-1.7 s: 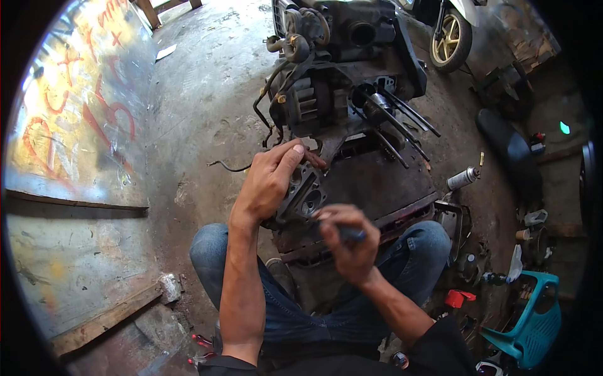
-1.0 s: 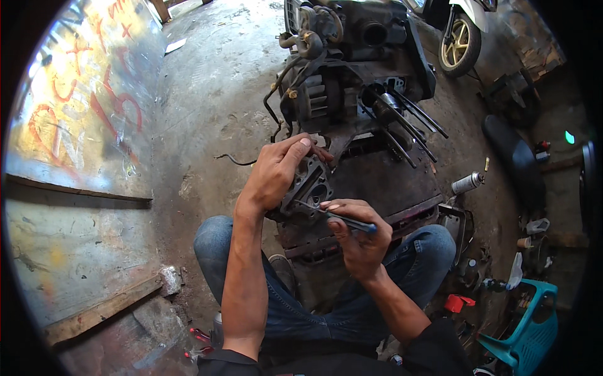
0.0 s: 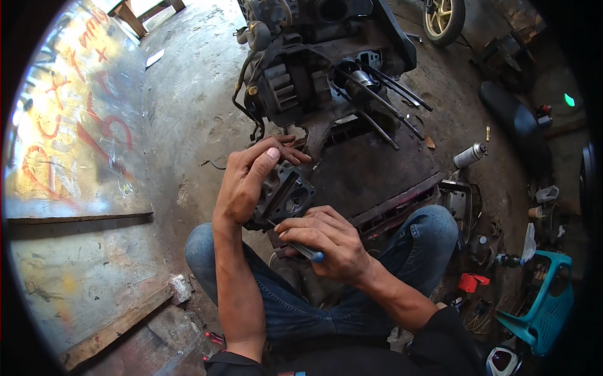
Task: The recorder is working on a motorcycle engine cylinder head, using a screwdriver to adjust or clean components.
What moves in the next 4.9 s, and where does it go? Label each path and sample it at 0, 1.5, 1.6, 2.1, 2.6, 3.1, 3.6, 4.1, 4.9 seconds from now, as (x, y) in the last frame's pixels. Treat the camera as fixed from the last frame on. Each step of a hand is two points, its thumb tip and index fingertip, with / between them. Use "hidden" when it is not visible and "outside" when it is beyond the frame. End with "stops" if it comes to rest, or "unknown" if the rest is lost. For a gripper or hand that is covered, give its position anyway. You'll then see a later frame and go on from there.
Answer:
metal cylinder head: (284, 196) (286, 207) (294, 204) (322, 214) (322, 229) (313, 232) (307, 233) (314, 246) (309, 253)
blue-handled screwdriver: (300, 246) (415, 173) (417, 179) (362, 185) (369, 197) (359, 200) (359, 202) (373, 207) (385, 216)
left hand: (277, 151)/(294, 162) (274, 180)/(278, 172) (275, 184)/(279, 175) (303, 208)/(290, 178) (300, 211)/(289, 179) (280, 207)/(282, 186) (264, 204)/(278, 192) (257, 220)/(280, 207) (243, 227)/(272, 219)
right hand: (287, 248)/(286, 236) (428, 160)/(410, 161) (427, 162)/(408, 164) (352, 194)/(344, 179) (365, 200)/(349, 200) (354, 206)/(344, 205) (351, 207)/(345, 209) (365, 210)/(357, 208) (370, 221)/(362, 222)

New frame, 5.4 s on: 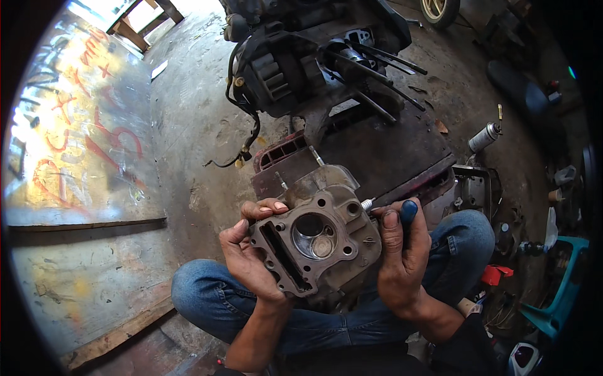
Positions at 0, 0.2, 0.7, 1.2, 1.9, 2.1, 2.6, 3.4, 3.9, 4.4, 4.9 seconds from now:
metal cylinder head: (318, 241) (319, 238) (326, 224) (328, 213) (320, 207) (318, 198) (327, 175) (320, 173) (318, 171) (322, 166) (317, 164)
blue-handled screwdriver: (407, 213) (406, 213) (398, 190) (381, 165) (371, 170) (368, 171) (428, 180) (405, 210) (390, 206) (379, 220) (327, 230)
left hand: (234, 225)/(259, 214) (237, 221)/(262, 208) (261, 206)/(297, 194) (265, 209)/(301, 195) (286, 195)/(282, 186) (283, 179)/(275, 177) (299, 151)/(285, 165) (291, 180)/(261, 162) (343, 202)/(277, 168) (338, 198)/(279, 164) (329, 191)/(280, 163)
right hand: (384, 213)/(381, 220) (381, 213)/(382, 218) (368, 195)/(380, 201) (370, 162)/(365, 174) (354, 187)/(349, 176) (364, 170)/(366, 170) (447, 161)/(417, 163) (398, 211)/(400, 191) (386, 214)/(388, 189) (371, 229)/(371, 203) (318, 242)/(315, 206)

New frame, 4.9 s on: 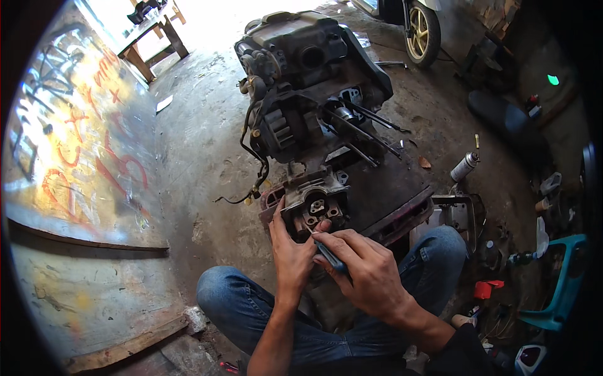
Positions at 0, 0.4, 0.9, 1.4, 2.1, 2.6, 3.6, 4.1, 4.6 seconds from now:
metal cylinder head: (315, 202) (318, 194) (324, 187) (328, 187) (316, 192) (312, 192) (316, 189) (319, 192) (317, 197)
blue-handled screwdriver: (326, 252) (322, 232) (315, 213) (321, 217) (339, 193) (321, 206) (317, 209) (319, 221) (407, 194)
left hand: (325, 224)/(283, 201) (327, 220)/(285, 194) (328, 221)/(289, 191) (330, 217)/(291, 191) (332, 208)/(286, 191) (323, 212)/(283, 192) (324, 213)/(284, 188) (321, 216)/(284, 192) (330, 207)/(287, 191)
right hand: (319, 263)/(316, 234) (316, 244)/(311, 217) (308, 221)/(311, 203) (309, 221)/(312, 202) (323, 193)/(325, 186) (309, 206)/(311, 196) (302, 212)/(307, 198) (301, 218)/(306, 204) (414, 167)/(395, 186)

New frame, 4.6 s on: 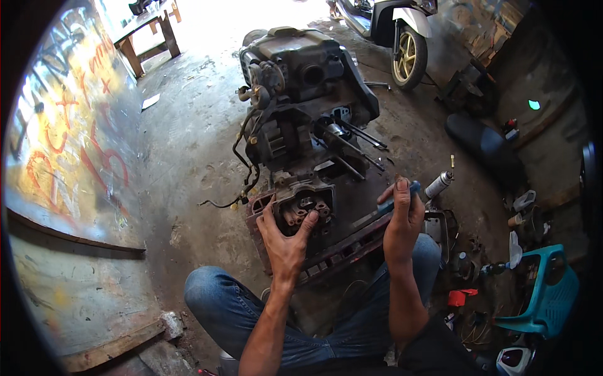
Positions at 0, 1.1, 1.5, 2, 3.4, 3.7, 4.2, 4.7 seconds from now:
metal cylinder head: (304, 205) (310, 267) (308, 278) (317, 281) (314, 223) (314, 223) (320, 221) (320, 221)
blue-handled screwdriver: (390, 204) (391, 243) (396, 258) (413, 268) (375, 195) (381, 262) (358, 261) (361, 244)
left hand: (317, 214)/(275, 197) (321, 282)/(274, 249) (307, 288)/(283, 267) (315, 302)/(280, 261) (271, 229)/(282, 224) (275, 214)/(270, 202) (289, 197)/(296, 203) (287, 200)/(298, 206)
right hand: (398, 180)/(379, 196) (374, 237)/(366, 250) (372, 252)/(368, 261) (395, 262)/(379, 266) (366, 188)/(365, 189) (398, 241)/(377, 241) (352, 257)/(352, 249) (348, 239)/(350, 239)

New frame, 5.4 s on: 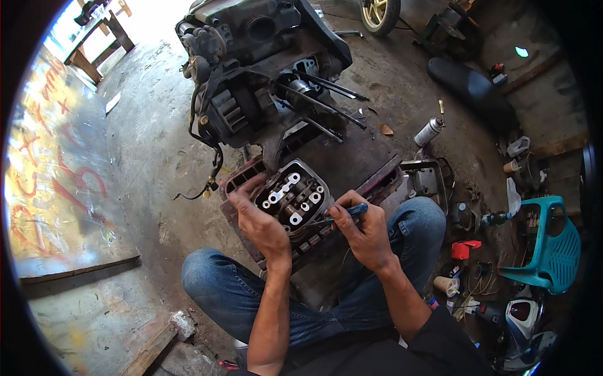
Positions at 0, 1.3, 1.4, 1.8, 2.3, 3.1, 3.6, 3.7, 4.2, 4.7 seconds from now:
metal cylinder head: (293, 197) (295, 198) (298, 198) (296, 197) (297, 195) (286, 247) (267, 213) (264, 205) (299, 192) (304, 191)
blue-handled screwdriver: (343, 214) (349, 203) (348, 206) (419, 206) (390, 214) (345, 224) (316, 214) (313, 211) (472, 257) hidden
left hand: (230, 195)/(260, 180) (220, 207)/(248, 188) (220, 207)/(248, 188) (222, 207)/(245, 190) (261, 199)/(270, 200) (255, 267)/(233, 258) (247, 228)/(224, 204) (258, 211)/(230, 189) (310, 211)/(291, 175) (317, 207)/(299, 168)
right hand: (328, 207)/(332, 212) (331, 198)/(335, 203) (337, 196)/(338, 202) (414, 189)/(402, 198) (330, 184)/(335, 180) (335, 230)/(319, 223) (300, 223)/(298, 200) (296, 218)/(295, 197) (459, 255)/(451, 250) (388, 297)/(388, 291)

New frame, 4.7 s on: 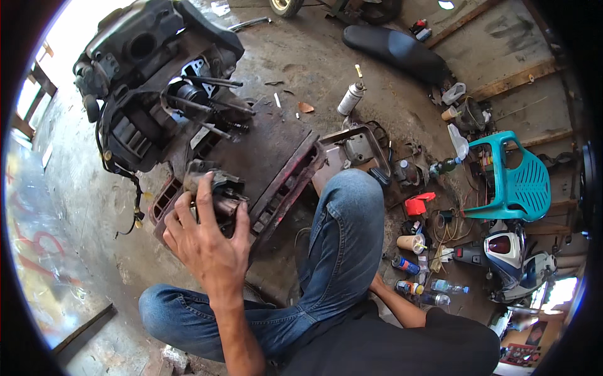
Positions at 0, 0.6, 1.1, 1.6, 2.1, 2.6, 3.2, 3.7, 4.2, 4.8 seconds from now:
metal cylinder head: (217, 196) (220, 192) (218, 195) (219, 195) (214, 202) (212, 202) (215, 196) (218, 194) (226, 188) (252, 178)
left hand: (237, 208)/(204, 174) (243, 213)/(215, 173) (239, 215)/(213, 175) (233, 214)/(200, 178) (236, 219)/(200, 193) (231, 222)/(199, 199) (234, 214)/(206, 186) (231, 210)/(208, 180) (242, 209)/(221, 170) (290, 155)/(269, 140)
right hand: (355, 270)/(354, 264) (367, 291)/(369, 282) (368, 304)/(371, 301) (374, 224)/(371, 221) (329, 241)/(328, 239) (298, 257)/(300, 274) (296, 257)/(299, 275) (309, 256)/(305, 272) (344, 298)/(335, 301) (260, 294)/(260, 297)

